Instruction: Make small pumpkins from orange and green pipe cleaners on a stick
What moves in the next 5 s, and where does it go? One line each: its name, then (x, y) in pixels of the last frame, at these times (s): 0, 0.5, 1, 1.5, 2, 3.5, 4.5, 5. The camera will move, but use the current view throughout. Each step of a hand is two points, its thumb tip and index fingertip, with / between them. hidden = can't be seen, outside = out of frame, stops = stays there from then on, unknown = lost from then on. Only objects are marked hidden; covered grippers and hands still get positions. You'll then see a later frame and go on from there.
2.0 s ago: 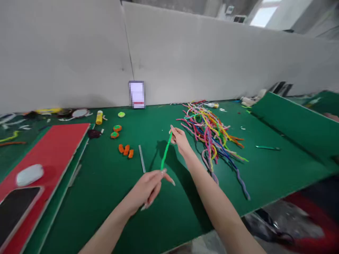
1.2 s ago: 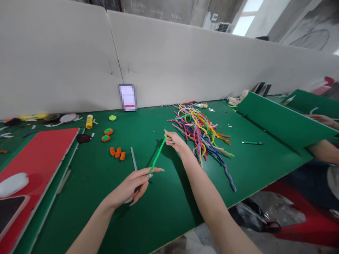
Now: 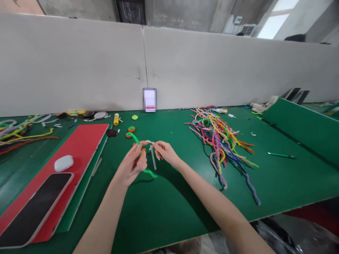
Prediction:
green pipe cleaner: (142, 157) (126, 155) (143, 163) (152, 170) (153, 167) (157, 173) (152, 182) (154, 184)
orange pipe cleaner coil: (143, 152) (143, 152) (145, 153) (165, 157) (170, 153) (174, 152) stops
thin gray stick: (154, 158) (162, 155) (164, 151) stops
left hand: (142, 148)/(147, 145) (136, 147)/(136, 149) (147, 154)/(143, 155) (165, 157)/(163, 159) (167, 159)/(164, 156) (163, 159)/(165, 167) (161, 155)/(163, 163) (166, 159)/(168, 167)
right hand: (154, 144)/(152, 149) (158, 151)/(159, 150) (163, 144)/(164, 143) (169, 150)/(160, 155) (172, 146)/(169, 154) (175, 145)/(174, 154) (174, 145)/(172, 151) (176, 145)/(172, 152)

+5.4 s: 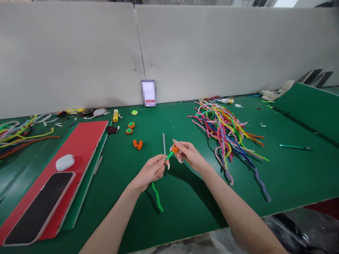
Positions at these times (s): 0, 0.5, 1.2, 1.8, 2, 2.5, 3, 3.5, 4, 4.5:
green pipe cleaner: (154, 183) (152, 177) (153, 170) (154, 166) (154, 163) (157, 159) (168, 157) (172, 151) (172, 150) (158, 153)
orange pipe cleaner coil: (175, 150) (176, 150) (176, 151) (178, 151) (180, 149) (185, 145) (193, 140) (197, 138) (199, 137) (186, 144)
left hand: (166, 157)/(168, 165) (164, 155)/(166, 162) (162, 156)/(163, 159) (161, 155)/(163, 152) (161, 156)/(162, 154) (154, 158)/(158, 161) (161, 168)/(162, 169) (160, 163)/(162, 161) (159, 160)/(158, 163) (146, 146)/(148, 144)
right hand: (176, 143)/(172, 152) (170, 151)/(167, 152) (167, 153)/(169, 148) (170, 153)/(171, 148) (171, 151)/(173, 146) (176, 146)/(180, 142) (183, 140)/(187, 137) (187, 137)/(192, 132) (189, 135)/(195, 131) (177, 144)/(179, 141)

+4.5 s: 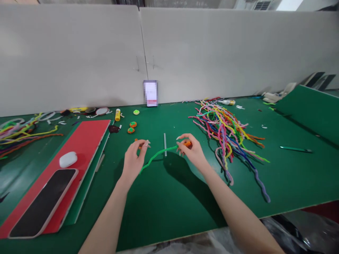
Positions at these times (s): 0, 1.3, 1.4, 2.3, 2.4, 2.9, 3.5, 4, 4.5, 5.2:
green pipe cleaner: (159, 152) (155, 162) (155, 162) (152, 164) (152, 164) (151, 180) (156, 183) (154, 184) (159, 182) (163, 174)
orange pipe cleaner coil: (187, 144) (170, 157) (170, 156) (166, 151) (165, 152) (165, 150) (168, 154) (167, 156) (166, 159) (167, 160)
left hand: (147, 145)/(149, 143) (164, 156)/(162, 162) (163, 155)/(161, 162) (160, 153)/(158, 162) (161, 153)/(158, 162) (161, 151)/(160, 159) (165, 154)/(170, 162) (166, 154)/(168, 162) (169, 155)/(170, 165) (167, 155)/(171, 164)
right hand: (177, 143)/(180, 140) (167, 149)/(169, 156) (169, 147)/(166, 152) (169, 149)/(166, 150) (168, 150)/(165, 151) (172, 145)/(164, 147) (172, 147)/(168, 149) (168, 150)/(168, 154) (171, 147)/(171, 151) (175, 143)/(173, 141)

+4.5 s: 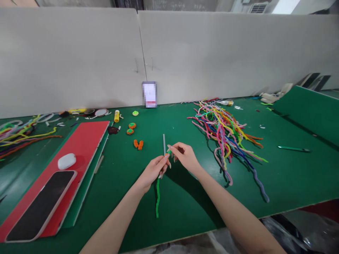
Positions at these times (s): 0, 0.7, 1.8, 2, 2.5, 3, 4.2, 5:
green pipe cleaner: (158, 183) (162, 175) (181, 167) (182, 170) (185, 169) (183, 168) (184, 173) (181, 173)
orange pipe cleaner coil: (166, 159) (167, 160) (174, 165) (173, 165) (174, 162) (172, 160) (172, 161) (169, 165)
orange pipe cleaner coil: (140, 145) (140, 145) (140, 145) (143, 146) (150, 144) (159, 152) (161, 155) (148, 148)
left hand: (168, 156)/(169, 166) (166, 156)/(170, 165) (144, 148)/(139, 144) (144, 150)/(141, 148) (148, 148)/(148, 148) (155, 156)/(155, 151) (163, 159)/(164, 150) (149, 147)/(155, 147)
right hand: (170, 148)/(171, 152) (174, 143)/(173, 142) (167, 154)/(164, 157) (165, 157)/(162, 162) (167, 152)/(165, 158) (167, 151)/(163, 153) (165, 154)/(167, 162) (163, 156)/(163, 166)

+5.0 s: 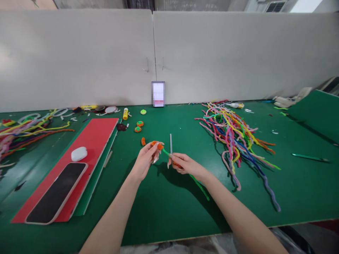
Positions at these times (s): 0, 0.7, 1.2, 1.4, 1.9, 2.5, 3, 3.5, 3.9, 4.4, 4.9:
orange pipe cleaner coil: (157, 145) (160, 147) (165, 150) (163, 149) (167, 152) (168, 154) (164, 153) (165, 153) (165, 154) (168, 153) (169, 158)
left hand: (158, 145)/(162, 145) (161, 147)/(165, 146) (167, 150)/(169, 151) (164, 148)/(167, 149) (169, 151)/(171, 153) (168, 150)/(163, 157) (169, 153)/(167, 159) (170, 154)/(168, 157) (171, 155)/(170, 158) (163, 148)/(166, 155) (166, 151)/(172, 150)

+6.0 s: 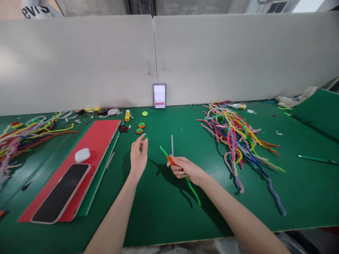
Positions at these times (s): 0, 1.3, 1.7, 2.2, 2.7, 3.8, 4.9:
green pipe cleaner: (186, 177) (189, 173) (189, 173) (190, 172) (190, 171) (187, 176) (184, 170)
orange pipe cleaner coil: (174, 164) (181, 161) (181, 161) (182, 161) (182, 158) (175, 163) (179, 159)
orange pipe cleaner coil: (170, 159) (176, 155) (176, 155) (176, 155) (177, 153) (172, 159) (172, 154)
orange pipe cleaner coil: (142, 144) (149, 150) (154, 152) (160, 149) (169, 156) (170, 153) (155, 143)
left hand: (147, 142)/(145, 135) (154, 147)/(155, 146) (158, 153)/(150, 151) (160, 152)/(161, 150) (170, 159)/(172, 155) (172, 153)/(173, 156) (155, 144)/(157, 146)
right hand: (171, 156)/(170, 166) (175, 151)/(173, 160) (175, 151)/(173, 160) (176, 149)/(175, 158) (172, 155)/(173, 159) (173, 154)/(175, 163) (171, 158)/(168, 153)

